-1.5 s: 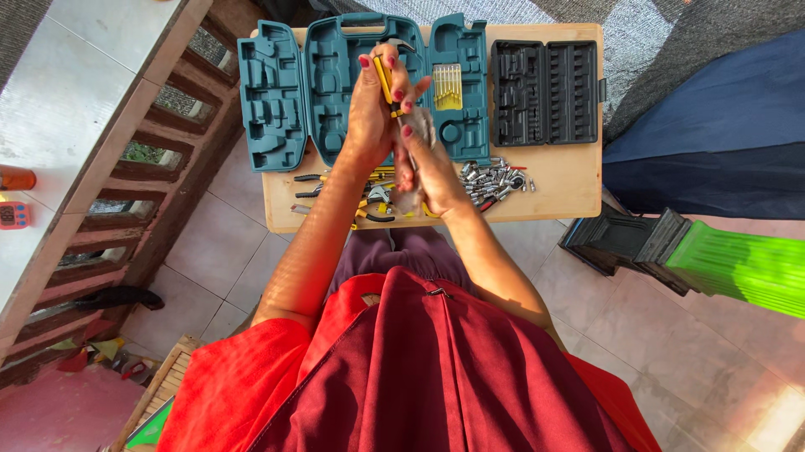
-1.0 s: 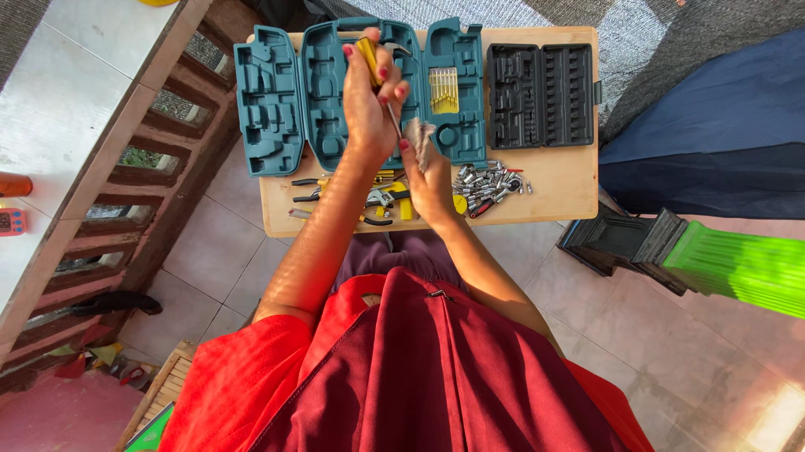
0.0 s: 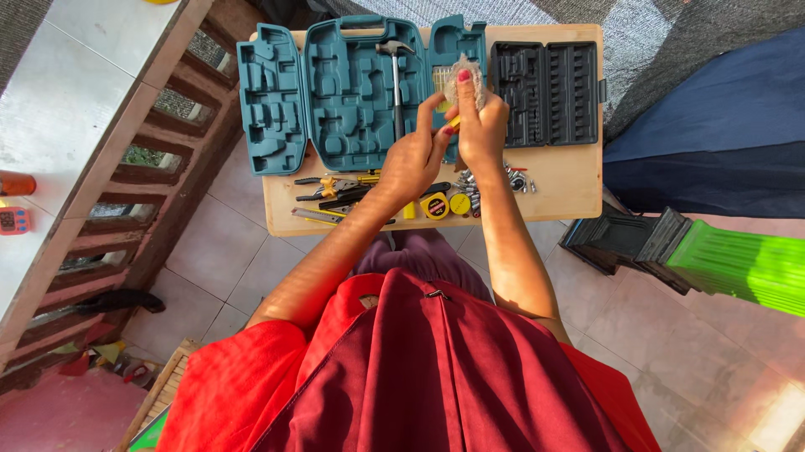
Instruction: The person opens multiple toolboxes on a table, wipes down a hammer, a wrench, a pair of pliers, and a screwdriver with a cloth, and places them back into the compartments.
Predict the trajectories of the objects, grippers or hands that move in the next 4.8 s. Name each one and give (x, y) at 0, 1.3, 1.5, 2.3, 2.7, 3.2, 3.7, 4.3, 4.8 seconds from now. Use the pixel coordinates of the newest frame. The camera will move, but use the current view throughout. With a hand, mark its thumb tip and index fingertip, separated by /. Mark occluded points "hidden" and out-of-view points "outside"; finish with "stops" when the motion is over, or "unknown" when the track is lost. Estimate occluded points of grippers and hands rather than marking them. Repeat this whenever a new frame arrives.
yellow-handled screwdriver: (453, 123) (483, 124) (472, 121) (468, 116) (470, 124) stops
beige cloth: (464, 80) (493, 144) (480, 139) (472, 141) (503, 138) (481, 140) stops
left hand: (445, 132)/(435, 98) (449, 125)/(465, 96) (442, 134)/(466, 98) (455, 132)/(469, 103) (452, 130)/(475, 100) (454, 135)/(475, 107) (416, 162)/(424, 139) (413, 191)/(415, 182) (409, 185)/(416, 175)
right hand: (459, 79)/(451, 98) (482, 145)/(488, 142) (472, 143)/(481, 145) (468, 147)/(474, 128) (493, 138)/(497, 126) (475, 145)/(484, 135) (480, 139)/(482, 129) (476, 137)/(478, 128) (477, 140)/(479, 136)

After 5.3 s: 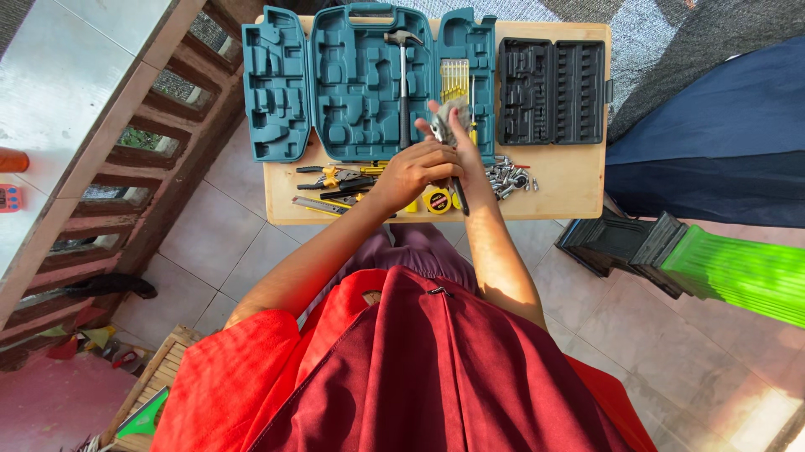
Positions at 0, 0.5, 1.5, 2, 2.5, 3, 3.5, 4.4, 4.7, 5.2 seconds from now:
beige cloth: (455, 116) (488, 95) (450, 109) (494, 102) (436, 93) (466, 74) (477, 94) (506, 106) (506, 105) (465, 129)
black-handled adjustable wrench: (449, 161) (450, 129) (433, 104) (428, 100) (442, 115) (451, 130) (461, 132) (481, 135) (472, 128) (469, 110)
left hand: (443, 178)/(457, 170) (451, 150)/(454, 144) (454, 132)/(438, 105) (424, 123)/(436, 110) (422, 131)/(446, 122) (440, 133)/(458, 119) (446, 143)/(466, 130) (461, 155)/(475, 137) (455, 151)/(469, 134) (449, 145)/(447, 134)
right hand: (456, 115)/(429, 107) (478, 89)/(476, 69) (470, 102)/(464, 94) (535, 97)/(532, 99) (443, 111)/(454, 110) (462, 89)/(478, 87) (492, 69)/(489, 70) (550, 55)/(514, 88) (540, 69)/(494, 65) (492, 98)/(473, 81)

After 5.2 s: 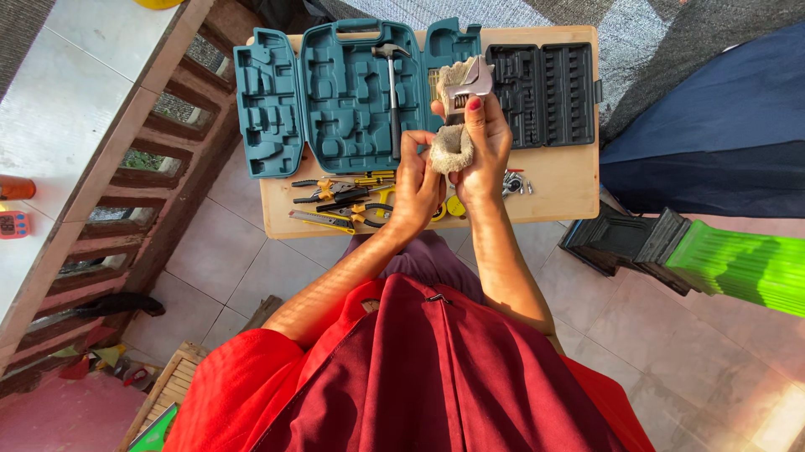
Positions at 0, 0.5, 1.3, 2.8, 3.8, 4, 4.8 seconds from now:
beige cloth: (452, 136) (436, 142) (434, 151) (401, 122) (396, 159) (394, 127) (428, 110)
black-handled adjustable wrench: (457, 117) (447, 117) (432, 143) (407, 140) (393, 129) (407, 151) (408, 154)
left hand: (438, 152)/(435, 141) (435, 158)/(427, 151) (418, 93)/(439, 75) (375, 75)/(408, 55) (362, 62)/(382, 54) (381, 73)/(401, 69) (348, 92)/(398, 44)
right hand: (476, 105)/(457, 89) (444, 118)/(436, 105) (434, 128)/(421, 130) (412, 152)/(410, 131) (411, 176)/(410, 157) (410, 127)/(407, 105) (430, 128)/(458, 86)

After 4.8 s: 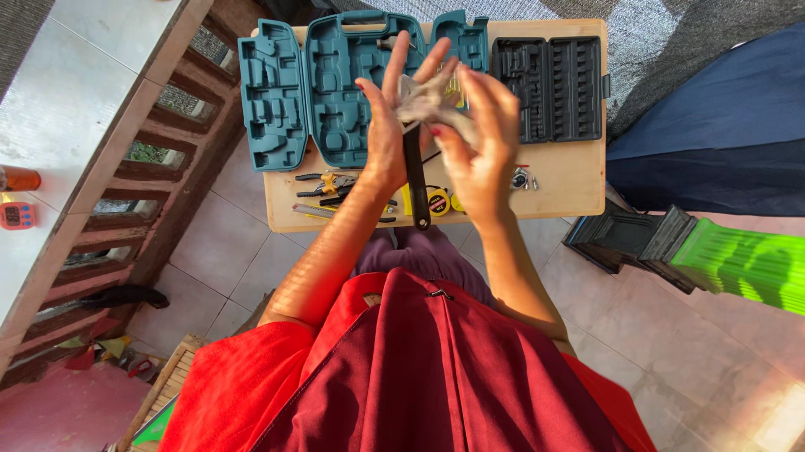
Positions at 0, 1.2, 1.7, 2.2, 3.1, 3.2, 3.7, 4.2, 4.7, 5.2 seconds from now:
beige cloth: (434, 103) (486, 102) (491, 113) (471, 115) (434, 162) (430, 159) (427, 191) (445, 204) (435, 165) (424, 144)
black-handled adjustable wrench: (413, 148) (471, 136) (472, 138) (472, 135) (428, 167) (419, 160) (397, 140) (403, 134) (415, 109) (415, 100)
left hand: (353, 85)/(404, 36) (459, 153)/(461, 163) (463, 153)/(462, 165) (462, 155)/(461, 163) (420, 129)/(434, 125) (407, 124)/(422, 119) (376, 96)/(393, 87) (381, 89)/(398, 79) (407, 82)/(403, 70) (404, 83)/(404, 68)
right hand: (435, 122)/(465, 78) (531, 94)/(479, 84) (501, 96)/(490, 110) (494, 111)/(471, 110) (423, 162)/(419, 155) (414, 165)/(412, 160) (416, 195)/(420, 195) (430, 193)/(434, 194) (424, 158)/(425, 152) (420, 142)/(427, 137)

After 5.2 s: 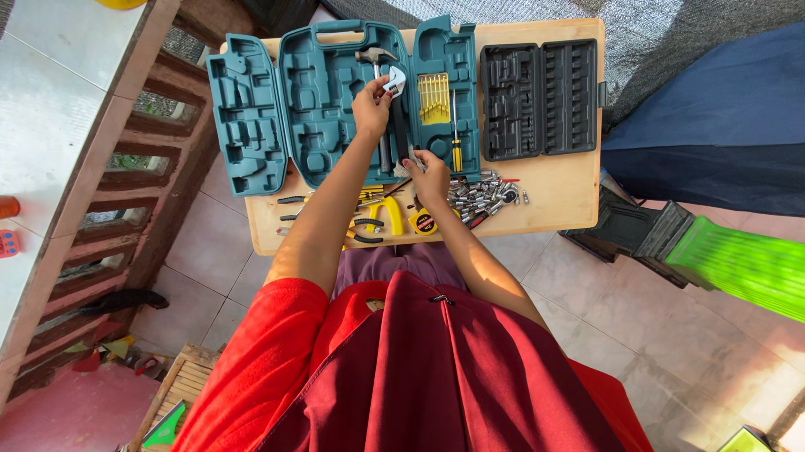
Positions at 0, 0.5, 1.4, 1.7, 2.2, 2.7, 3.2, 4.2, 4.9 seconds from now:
beige cloth: (410, 163) (408, 160) hidden hidden hidden hidden (404, 176) (405, 208) (420, 231)
left hand: (388, 95)/(386, 79) (390, 87)/(387, 75) (395, 107)/(392, 72) (398, 110)/(396, 74) (395, 108)/(394, 72) (396, 109)/(395, 73) (384, 138)/(384, 102) (375, 221)/(360, 188) (385, 230)/(354, 189)
right hand: (406, 161)/(413, 155) (406, 154)/(414, 149) (412, 173)/(405, 141) (411, 183)/(405, 139) (413, 182)/(404, 141) (411, 181)/(404, 140) (414, 175)/(406, 150) (391, 213)/(406, 197) (398, 209)/(410, 200)

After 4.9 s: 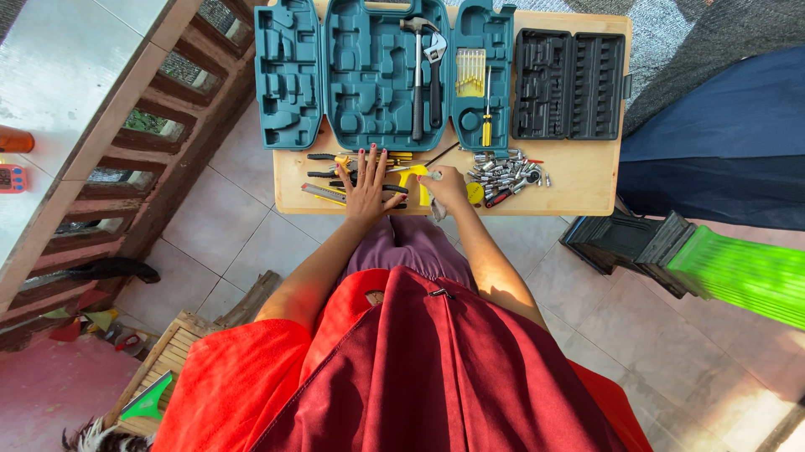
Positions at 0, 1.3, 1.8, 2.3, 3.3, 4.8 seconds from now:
beige cloth: (438, 203) (473, 197) (496, 196) (509, 182) (454, 175) (482, 93)
yellow-handled hacksaw: (402, 171) (420, 168) (440, 164) (457, 137) (432, 91) (479, 88)
left hand: (406, 196)/(382, 151) (400, 190)/(374, 150) (399, 188)/(373, 149) (398, 187)/(374, 150) (395, 135)/(391, 105) (459, 150)/(468, 125)
right hand: (419, 179)/(430, 174) (453, 170)/(455, 169) (477, 166)/(477, 164) (501, 153)/(498, 150) (463, 132)/(458, 127) (503, 80)/(502, 70)

